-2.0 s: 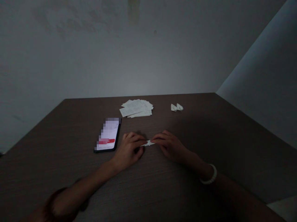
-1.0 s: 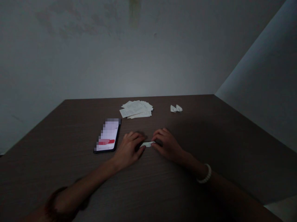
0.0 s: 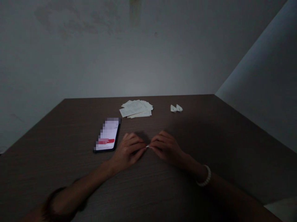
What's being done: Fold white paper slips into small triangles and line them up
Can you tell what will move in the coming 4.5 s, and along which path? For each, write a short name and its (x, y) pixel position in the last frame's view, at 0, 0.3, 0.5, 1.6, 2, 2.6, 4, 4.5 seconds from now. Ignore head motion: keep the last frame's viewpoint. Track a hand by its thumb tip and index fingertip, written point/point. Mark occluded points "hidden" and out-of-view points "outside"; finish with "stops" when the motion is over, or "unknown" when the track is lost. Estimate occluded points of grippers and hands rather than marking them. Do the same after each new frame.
right hand: (151, 147)/(151, 149) (151, 148)/(150, 149) (150, 146)/(150, 147) (155, 148)/(155, 148) (156, 147)/(153, 147) (159, 151)/(158, 152) (153, 148)/(151, 147) (150, 148)/(154, 148)

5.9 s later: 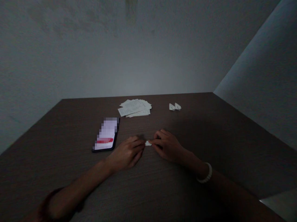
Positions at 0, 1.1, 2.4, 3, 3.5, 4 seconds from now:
left hand: (142, 151)/(148, 148) (144, 149)/(150, 147) (143, 144)/(147, 140) (141, 144)/(146, 140) (139, 141)/(143, 139) (140, 143)/(143, 141)
right hand: (153, 145)/(150, 144) (158, 145)/(158, 144) (152, 142)/(151, 139) (153, 141)/(151, 140) (152, 143)/(151, 142) (153, 143)/(150, 140)

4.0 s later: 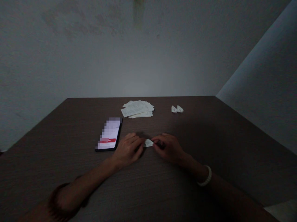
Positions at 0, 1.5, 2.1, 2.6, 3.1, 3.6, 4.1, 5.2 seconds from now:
left hand: (143, 144)/(146, 142) (147, 144)/(147, 144) (145, 142)/(146, 145) (148, 143)/(143, 150) (149, 145)/(146, 150) (148, 144)/(147, 149) (147, 143)/(144, 150) (148, 145)/(142, 153)
right hand: (155, 145)/(152, 141) (155, 142)/(154, 141) (153, 142)/(152, 139) (153, 143)/(152, 139) (152, 144)/(150, 142) (152, 143)/(151, 143) (152, 142)/(152, 143) (155, 143)/(158, 149)

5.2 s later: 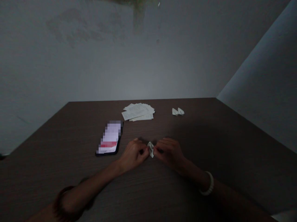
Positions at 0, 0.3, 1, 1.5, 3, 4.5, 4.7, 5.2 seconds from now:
small folded white paper triangle: (151, 149) (151, 149) (148, 145) (148, 143) (149, 148) (189, 116) (192, 112) (185, 111)
left hand: (149, 149)/(143, 157) (149, 147)/(143, 154) (144, 141)/(145, 142) (143, 141)/(144, 137) (146, 144)/(146, 140) (146, 147)/(148, 145) (146, 148)/(149, 147) (146, 151)/(150, 148)
right hand: (156, 147)/(159, 153) (156, 147)/(157, 150) (154, 154)/(153, 154) (155, 149)/(155, 150) (158, 149)/(154, 149) (192, 121)/(192, 119) (195, 117)/(194, 117) (189, 115)/(189, 113)

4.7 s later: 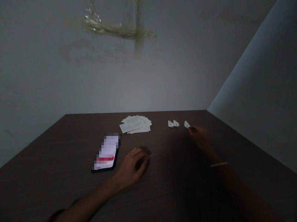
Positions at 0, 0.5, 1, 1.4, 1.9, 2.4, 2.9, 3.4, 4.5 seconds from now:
small folded white paper triangle: (187, 125) (181, 123) stops
white printed paper slip: hidden hidden hidden hidden (141, 121) (140, 121) (150, 135) (152, 155) (150, 158)
left hand: (146, 161)/(149, 159) (146, 164)/(150, 161) (148, 166)/(151, 165) (145, 136)/(145, 134) (138, 123)/(135, 123) (138, 125)/(134, 124) (145, 141)/(144, 143) (137, 159)/(143, 152) (138, 160)/(142, 145)
right hand: (190, 129)/(189, 129) (185, 127)/(184, 125) (171, 145)/(170, 144) (162, 150)/(162, 148) (163, 150)/(163, 149) (163, 150)/(163, 149) (169, 146)/(166, 141) (161, 154)/(158, 147) (161, 158)/(158, 146)

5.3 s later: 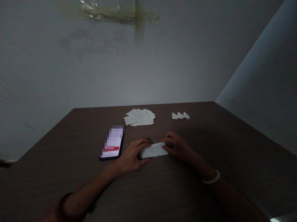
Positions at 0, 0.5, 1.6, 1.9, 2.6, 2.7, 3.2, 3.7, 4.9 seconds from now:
white printed paper slip: (154, 150) (155, 152) (150, 143) (156, 143) (153, 143) (153, 143) (153, 148) (156, 156) (155, 148)
left hand: (149, 161)/(151, 146) (149, 159)/(152, 150) (142, 141)/(142, 141) (149, 148)/(145, 150) (145, 143)/(144, 143) (145, 143)/(143, 143) (143, 143)/(146, 141) (147, 146)/(152, 148) (148, 144)/(148, 146)
right hand: (164, 146)/(161, 143) (163, 146)/(162, 148) (161, 144)/(159, 139) (163, 139)/(163, 140) (162, 141)/(162, 141) (161, 143)/(162, 142) (162, 144)/(163, 143) (159, 151)/(156, 149) (159, 144)/(155, 139)

